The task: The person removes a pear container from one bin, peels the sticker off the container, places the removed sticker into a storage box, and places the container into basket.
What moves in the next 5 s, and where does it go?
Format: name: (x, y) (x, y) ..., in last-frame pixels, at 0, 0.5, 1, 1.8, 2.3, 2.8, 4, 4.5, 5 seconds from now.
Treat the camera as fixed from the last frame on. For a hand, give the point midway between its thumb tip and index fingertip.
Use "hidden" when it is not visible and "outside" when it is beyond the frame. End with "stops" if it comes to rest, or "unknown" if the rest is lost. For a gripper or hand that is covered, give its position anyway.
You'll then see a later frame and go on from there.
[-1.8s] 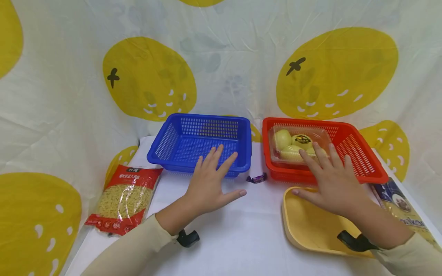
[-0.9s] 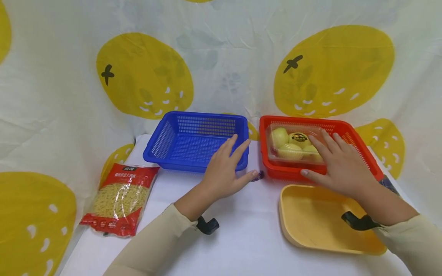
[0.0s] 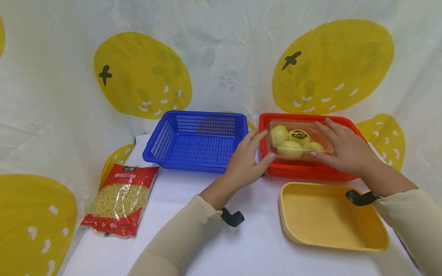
right hand: (318, 140) (319, 133) (326, 126) (338, 125) (329, 129) (326, 130) (326, 123) unknown

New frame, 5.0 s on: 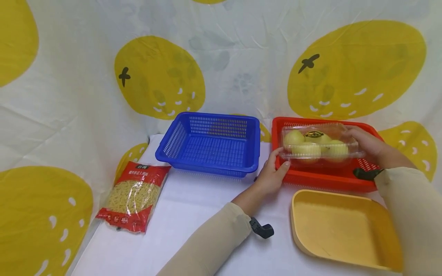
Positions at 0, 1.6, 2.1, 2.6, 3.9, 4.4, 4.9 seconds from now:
clear plastic container of pears: (320, 143) (341, 146) (330, 155) (303, 167) (226, 196) (211, 205) (202, 205)
black and gold sticker: (315, 134) (339, 131) (327, 139) (301, 151) (226, 184) (212, 194) (202, 195)
left hand: (292, 154) (292, 149) (277, 153) (252, 159) (181, 191) (173, 200) (167, 201)

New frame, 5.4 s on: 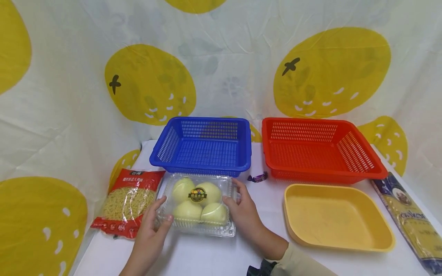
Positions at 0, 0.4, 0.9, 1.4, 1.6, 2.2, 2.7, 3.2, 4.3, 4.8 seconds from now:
black and gold sticker: (198, 195) (198, 195) (198, 195) (198, 195) (198, 195) (197, 195) (196, 196) (196, 196) (192, 191) (207, 188)
right hand: (231, 188) (232, 187) (234, 186) (224, 183) (217, 187) (208, 190) (205, 196) (203, 192) (198, 186) (216, 184)

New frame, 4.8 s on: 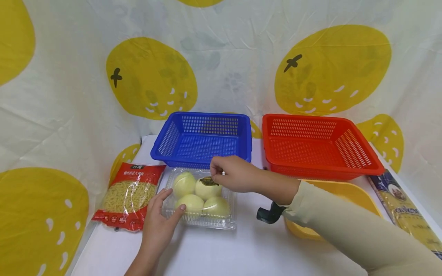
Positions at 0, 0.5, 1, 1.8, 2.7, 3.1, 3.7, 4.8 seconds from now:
black and gold sticker: (209, 182) (232, 194) (265, 198) (316, 211) stops
left hand: (182, 198) (182, 199) (182, 198) (182, 198) (182, 198) (178, 194) (169, 179) (162, 142)
right hand: (218, 178) (241, 191) (274, 195) (325, 208) (326, 210) (317, 203) (296, 190) (244, 184)

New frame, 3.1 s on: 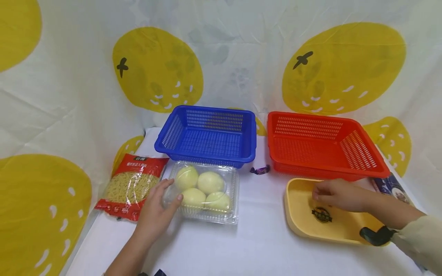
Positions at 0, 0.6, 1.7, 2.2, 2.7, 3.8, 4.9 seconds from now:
clear plastic container of pears: (202, 192) (202, 191) (202, 191) (202, 191) (202, 190) (200, 192) (214, 160)
left hand: (181, 188) (172, 173) (166, 136) (169, 139) stops
right hand: (319, 203) (300, 190) (247, 181) (236, 180) (235, 178) (232, 179) (253, 142)

